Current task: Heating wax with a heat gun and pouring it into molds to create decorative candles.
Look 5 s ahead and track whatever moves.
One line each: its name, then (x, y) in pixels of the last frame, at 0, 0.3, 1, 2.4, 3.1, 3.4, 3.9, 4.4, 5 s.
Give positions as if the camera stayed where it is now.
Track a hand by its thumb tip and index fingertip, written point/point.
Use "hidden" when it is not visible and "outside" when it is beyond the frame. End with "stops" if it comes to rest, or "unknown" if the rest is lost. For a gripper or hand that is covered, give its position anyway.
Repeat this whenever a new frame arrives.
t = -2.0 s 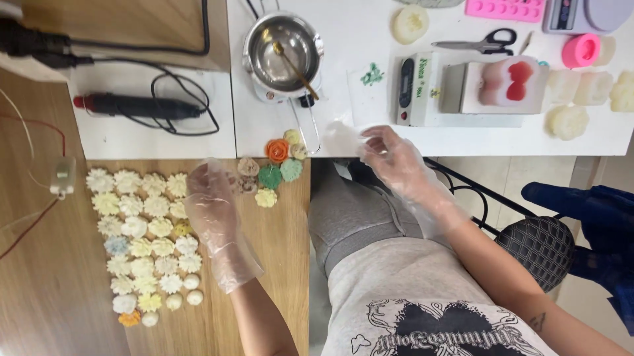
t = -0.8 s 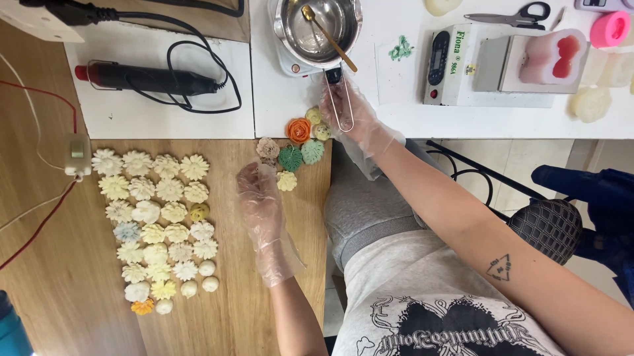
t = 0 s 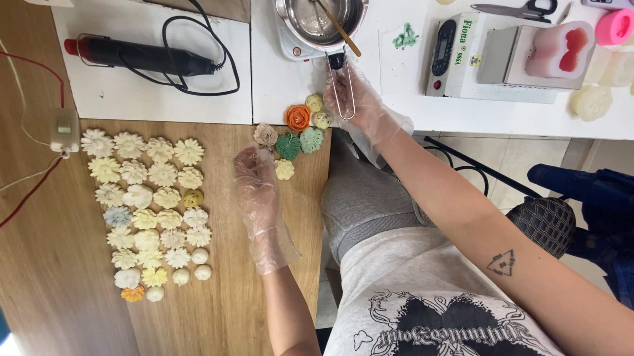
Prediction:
beige and mauve wax flowers: (265, 141) (265, 141) (263, 147) (271, 131) outside (309, 12) stops
left hand: (264, 154)/(255, 148) (247, 157)/(246, 154) (265, 157)/(246, 127) (263, 134)/(239, 86) (299, 4)/outside outside (205, 42)/(176, 22) (183, 115)/(192, 133) (433, 108)/(416, 76)
right hand: (346, 61)/(333, 72) (356, 66)/(343, 79) (377, 110)/(369, 112) (386, 103)/(376, 107) (398, 105)/(388, 109) (397, 104)/(385, 107) (337, 69)/(349, 33) (376, 22)/(376, 9) outside

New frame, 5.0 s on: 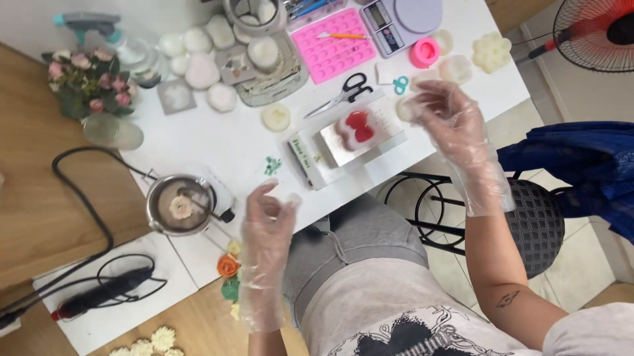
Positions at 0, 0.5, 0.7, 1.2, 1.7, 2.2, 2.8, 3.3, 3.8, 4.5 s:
translucent silicone mold with red wax: (358, 129) (358, 129) (362, 128) (361, 131) (357, 132) (355, 133) (345, 131) (279, 123) (210, 122) (198, 134)
left hand: (293, 202)/(273, 187) (354, 176)/(319, 125) (357, 174)/(325, 124) (354, 168)/(327, 122) (350, 165)/(328, 119) (350, 163)/(330, 120) (341, 161)/(317, 119) (285, 158)/(249, 116) (220, 153)/(187, 116) (197, 155)/(186, 128)
right hand: (412, 109)/(415, 85) (385, 161)/(364, 101) (382, 161)/(360, 110) (372, 157)/(356, 111) (370, 159)/(351, 113) (369, 157)/(347, 114) (359, 154)/(337, 112) (303, 146)/(271, 104) (243, 142)/(213, 106) (224, 154)/(205, 118)

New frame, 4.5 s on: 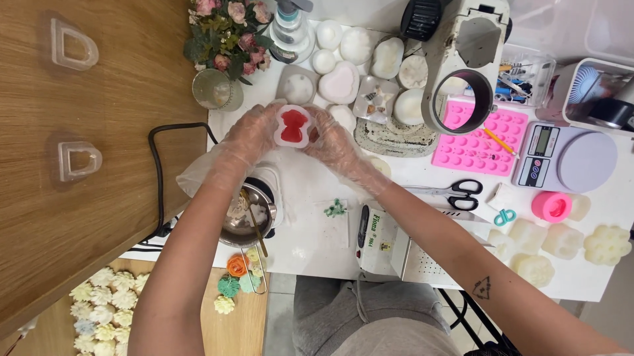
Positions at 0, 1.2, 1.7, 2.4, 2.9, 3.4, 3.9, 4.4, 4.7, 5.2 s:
translucent silicone mold with red wax: (292, 127) (262, 119) (265, 108) (273, 104) (268, 109) (269, 109) (267, 109) (264, 83) stops
left hand: (276, 135)/(281, 103) (252, 126)/(255, 105) (287, 141)/(247, 111) (284, 125)/(247, 121) (282, 127)/(249, 127) (285, 131)/(248, 126) (278, 131)/(247, 125) (278, 110)/(248, 104) (278, 105)/(251, 101) (284, 110)/(245, 104)
right hand: (300, 151)/(305, 108) (284, 150)/(286, 105) (318, 103)/(310, 87) (304, 90)/(298, 66) (309, 96)/(304, 82) (292, 109)/(270, 80) (282, 119)/(264, 102) (282, 101)/(267, 76) (286, 95)/(274, 71) (301, 95)/(294, 67)

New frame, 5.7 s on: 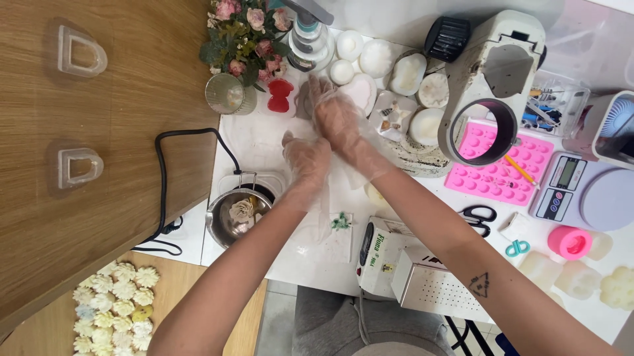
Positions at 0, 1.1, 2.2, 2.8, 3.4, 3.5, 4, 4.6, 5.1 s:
gray square silicone mold: (308, 101) (307, 69) stops
round cream silicone mold: (375, 193) hidden (384, 157) (485, 270) (419, 272) (422, 273) (417, 270) (404, 268) (420, 271)
left hand: (314, 137)/(313, 143) (338, 247)/(318, 230) outside (359, 308)/(357, 281) (398, 287)/(401, 241) (408, 286)/(415, 251) (408, 295)/(407, 240) (379, 248)/(376, 233) (363, 261)/(355, 240)
right hand: (323, 105)/(316, 70) (331, 156)/(334, 126) (385, 165)/(391, 147) (465, 296)/(503, 246) (415, 297)/(444, 257) (415, 290)/(439, 254) (406, 281)/(428, 246) (450, 291)/(487, 263) (495, 290)/(526, 272)

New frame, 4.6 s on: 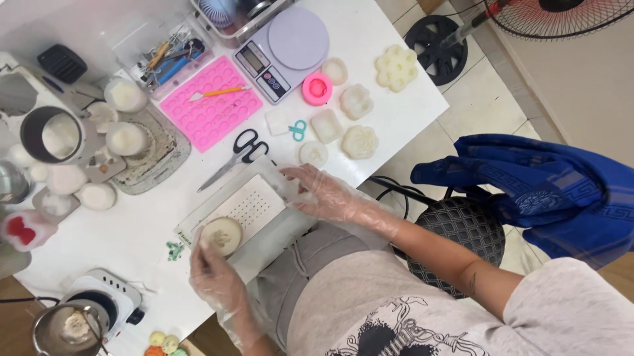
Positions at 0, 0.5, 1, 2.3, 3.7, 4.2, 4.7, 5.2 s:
round cream silicone mold: (222, 236) (231, 223) stops
gold spoon: (94, 332) (94, 332) hidden (57, 351) outside outside (50, 350) (71, 350)
steel melting pot with wire handle: (67, 331) (67, 331) (67, 331) (102, 294) (102, 288) (98, 291) (97, 289) (104, 286)
left hand: (205, 243)/(205, 235) (205, 262)/(196, 255) (204, 295)/(180, 295) outside/(155, 344) outside/(156, 332) outside/(151, 337) outside/(149, 339) outside/(152, 334)
right hand: (293, 210)/(280, 170) (312, 176)/(296, 149) (293, 176)/(284, 163) (60, 324)/(69, 318) (47, 354)/(52, 343) (68, 333)/(72, 325) (70, 316)/(77, 318) (97, 313)/(91, 310)

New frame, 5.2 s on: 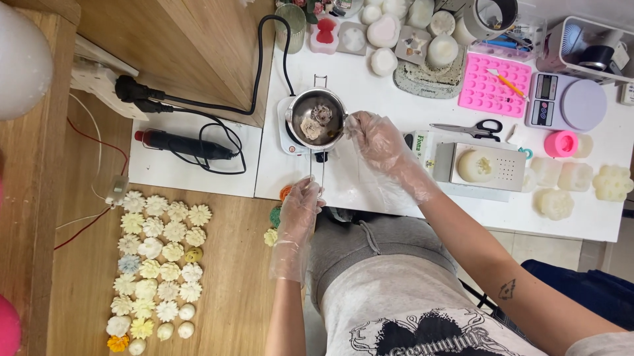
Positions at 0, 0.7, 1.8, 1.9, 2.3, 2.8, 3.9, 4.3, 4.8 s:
gold spoon: (339, 130) (322, 118) (333, 128) (329, 132) (325, 110) (327, 111) (319, 113) (320, 109) (320, 104)
left hand: (314, 185)/(312, 178) (315, 185)/(313, 181) (314, 186)/(311, 181) (314, 187)/(311, 181) (313, 190)/(309, 182) (321, 178)/(319, 173) (304, 176)/(311, 173) stops
right hand: (356, 127)/(352, 122) (336, 124)/(332, 119) (350, 114)/(345, 124) (350, 113)/(343, 122) (346, 107)/(343, 113) (328, 107)/(332, 109) (320, 99)/(329, 112) (319, 110)/(328, 116) (326, 84)/(332, 93)

